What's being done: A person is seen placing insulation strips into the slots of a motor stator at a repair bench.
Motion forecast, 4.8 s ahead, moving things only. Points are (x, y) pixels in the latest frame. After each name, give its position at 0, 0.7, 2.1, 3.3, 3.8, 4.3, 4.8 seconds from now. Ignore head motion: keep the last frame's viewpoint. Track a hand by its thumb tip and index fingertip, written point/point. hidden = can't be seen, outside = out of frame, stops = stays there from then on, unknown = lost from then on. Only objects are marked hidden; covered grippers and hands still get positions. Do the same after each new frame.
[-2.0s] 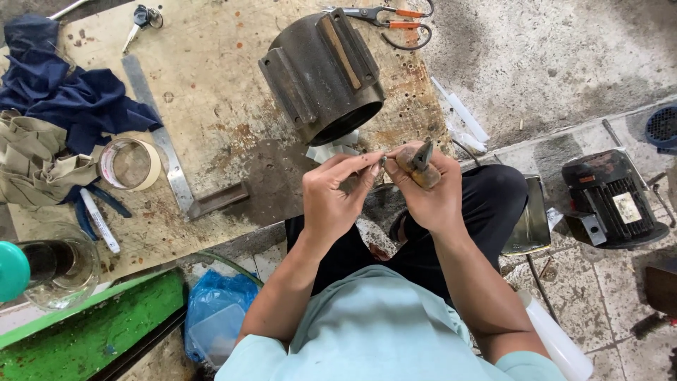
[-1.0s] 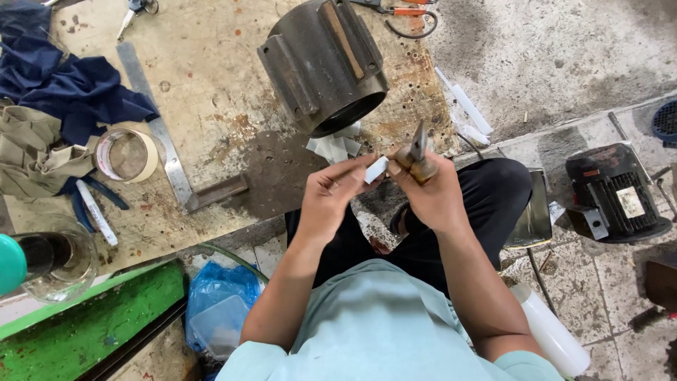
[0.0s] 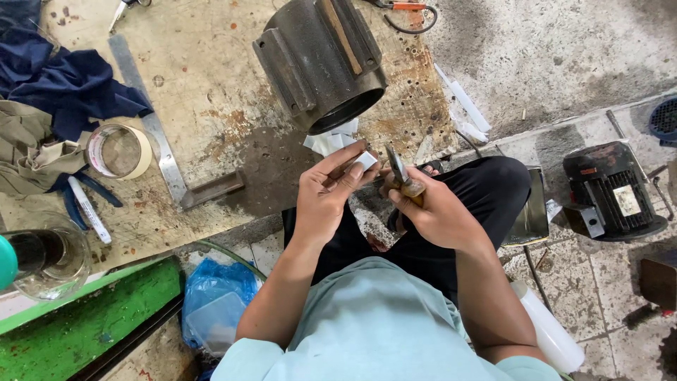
yellow-handled needle-nose pliers: (405, 182) (410, 174) (418, 106) (434, 139) (433, 188) (451, 176) (444, 176)
white insulation strip: (366, 161) (335, 166) (344, 171) (399, 147) (402, 177) (368, 154) (394, 168)
left hand: (360, 167)/(364, 144) (273, 151)/(323, 136) (349, 190)/(351, 186) (389, 134)/(393, 118) (393, 176)/(391, 155) (366, 153)/(365, 152) (385, 170)/(392, 156)
right hand: (394, 193)/(385, 179) (394, 183)/(386, 172) (427, 111)/(424, 97) (426, 156)/(425, 129) (399, 191)/(411, 172) (427, 164)/(426, 158) (409, 162)/(402, 159)

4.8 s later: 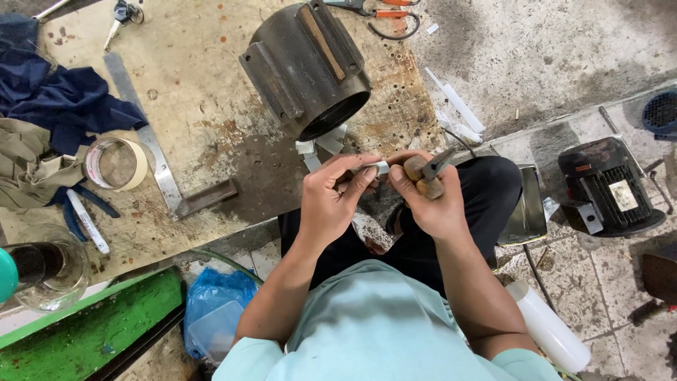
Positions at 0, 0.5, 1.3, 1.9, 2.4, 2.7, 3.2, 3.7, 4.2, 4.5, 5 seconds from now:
yellow-handled needle-nose pliers: (427, 174) (423, 175) (407, 178) (415, 169) (398, 185) (395, 180) (396, 181) (419, 155) (406, 166) stops
white insulation strip: (379, 168) (375, 166) (377, 169) (373, 162) (373, 161) (368, 157) (374, 160) (372, 154) (375, 158) (379, 153) (381, 151)
left hand: (369, 170)/(376, 156) (372, 169)/(371, 159) (378, 171)/(375, 158) (373, 160)/(374, 150) (377, 163)/(373, 148) (370, 163)/(368, 148) (370, 164)/(372, 149) (364, 155)/(356, 150) (369, 157)/(371, 146) (373, 154)/(376, 142) (377, 156)/(377, 141)
right hand: (393, 162)/(386, 159) (381, 161)/(376, 158) (382, 168)/(381, 164) (379, 180)/(384, 167) (385, 196)/(371, 161) (372, 182)/(379, 161) (379, 184)/(378, 170) (384, 153)/(392, 150) (377, 153)/(386, 165) (385, 151)/(382, 152) (389, 157)/(384, 151)

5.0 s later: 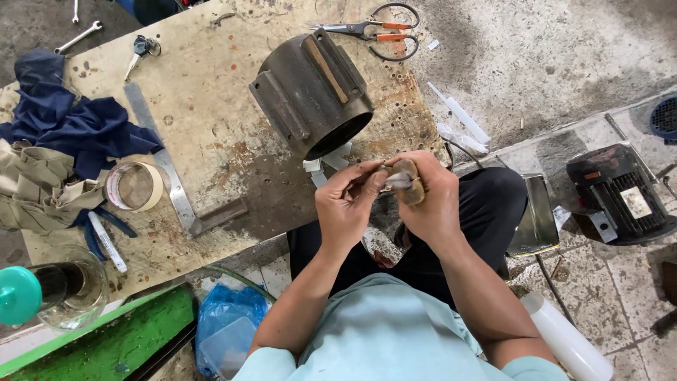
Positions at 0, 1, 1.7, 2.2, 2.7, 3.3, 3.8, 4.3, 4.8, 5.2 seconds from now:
yellow-handled needle-nose pliers: (406, 182) (400, 189) (394, 193) (415, 154) (396, 146) stops
white insulation strip: (385, 169) (375, 174) (370, 168) (355, 162) (378, 162) (369, 161) (365, 163) (372, 165) stops
left hand: (381, 174)/(380, 160) (368, 169)/(376, 168) (369, 175)/(365, 161) (347, 166)/(352, 149) (363, 163)/(375, 147) (366, 164)/(364, 153) (364, 168)/(347, 141) (370, 171)/(367, 156) (366, 181)/(368, 169) (367, 177)/(365, 162)
right hand: (393, 174)/(388, 170) (380, 171)/(381, 175) (380, 200)/(377, 179) (416, 173)/(426, 134) (378, 162)/(377, 152) (375, 156)/(375, 150) (376, 167)/(372, 139) (377, 162)/(376, 147) (379, 168)/(374, 161) (382, 169)/(385, 158)

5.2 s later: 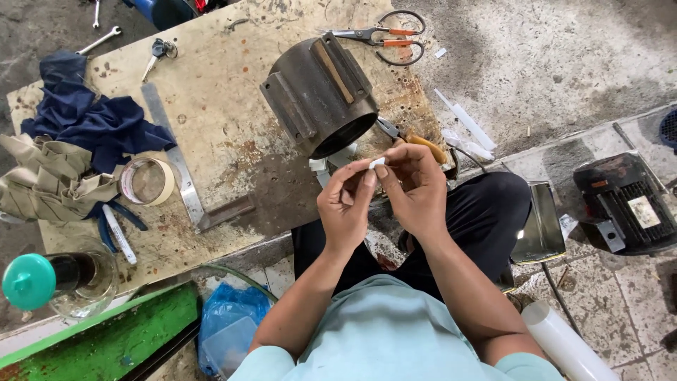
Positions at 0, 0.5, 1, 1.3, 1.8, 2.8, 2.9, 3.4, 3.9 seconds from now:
white insulation strip: (377, 163) (367, 180) (356, 144) hidden hidden hidden hidden hidden hidden
left hand: (372, 175)/(370, 160) (358, 170)/(360, 159) (321, 161)/(283, 138) (339, 144)/(270, 73) (330, 150)/(274, 83) (327, 148)/(267, 82) (323, 150)/(264, 82) (319, 148)/(263, 75) (324, 158)/(252, 120)
right hand: (387, 167)/(390, 156) (361, 183)/(357, 171) (360, 150)/(361, 146) (349, 134)/(349, 130) (345, 131)/(354, 134) (338, 136)/(347, 139) (338, 137)/(348, 136) (339, 132)/(349, 135) (360, 159)/(354, 155)

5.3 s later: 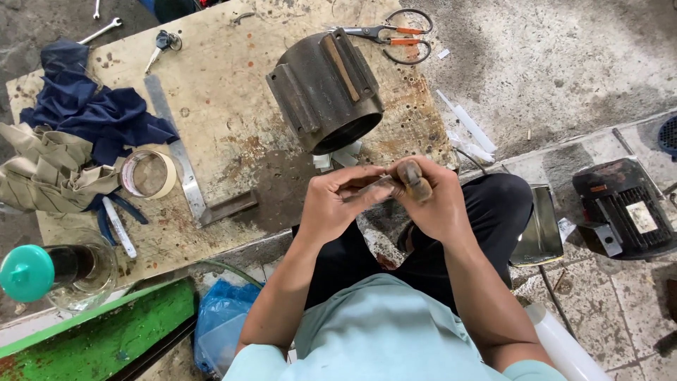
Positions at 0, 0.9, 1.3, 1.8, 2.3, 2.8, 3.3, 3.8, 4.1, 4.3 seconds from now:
yellow-handled needle-nose pliers: (415, 181) (412, 183) (422, 178) (411, 187) (406, 189) (399, 187) (425, 171) (419, 183) (413, 184) (410, 182)
white insulation strip: (385, 181) (382, 176) (388, 173) (384, 176) (378, 165) (372, 167) (376, 175) (384, 181) (382, 176) (383, 176)
left hand: (384, 189)/(382, 170) (375, 175)/(381, 165) (382, 176)/(382, 164) (380, 169)/(386, 174) (374, 169)/(369, 156) (369, 171)/(366, 158) (376, 177)/(366, 168) (382, 183)/(382, 175) (375, 178)/(377, 172) (376, 178)/(378, 172)
right hand: (381, 178)/(405, 189) (387, 167)/(387, 170) (390, 170)/(393, 175) (388, 171)/(391, 181) (393, 202)/(382, 172) (385, 199)/(385, 174) (388, 171)/(394, 179) (384, 173)/(404, 197) (384, 174)/(385, 177) (385, 170)/(383, 173)

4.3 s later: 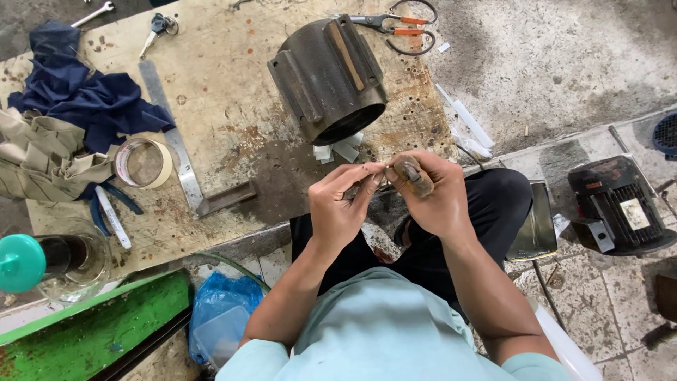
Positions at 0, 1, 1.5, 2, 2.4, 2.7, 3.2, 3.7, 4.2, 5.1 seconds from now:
yellow-handled needle-nose pliers: (413, 176) (412, 175) (398, 183) (425, 155) (409, 121) stops
white insulation strip: (384, 169) (380, 170) (376, 159) (371, 155) (369, 158) (375, 177) (381, 171) hidden hidden hidden
left hand: (378, 171)/(381, 165) (370, 162)/(374, 162) (372, 163)/(369, 151) (365, 158)/(366, 142) (360, 162)/(357, 134) (368, 171)/(376, 146) (378, 170)/(378, 159) (383, 178)/(384, 167) (376, 171)/(378, 159) (371, 161)/(371, 147)
right hand: (387, 163)/(386, 166) (386, 178)/(389, 174) (389, 197)/(378, 169) (407, 166)/(426, 122) (393, 155)/(395, 130) (380, 173)/(372, 166) (387, 164)/(387, 163) (393, 166)/(379, 163) (388, 162)/(375, 156) (380, 152)/(380, 146)

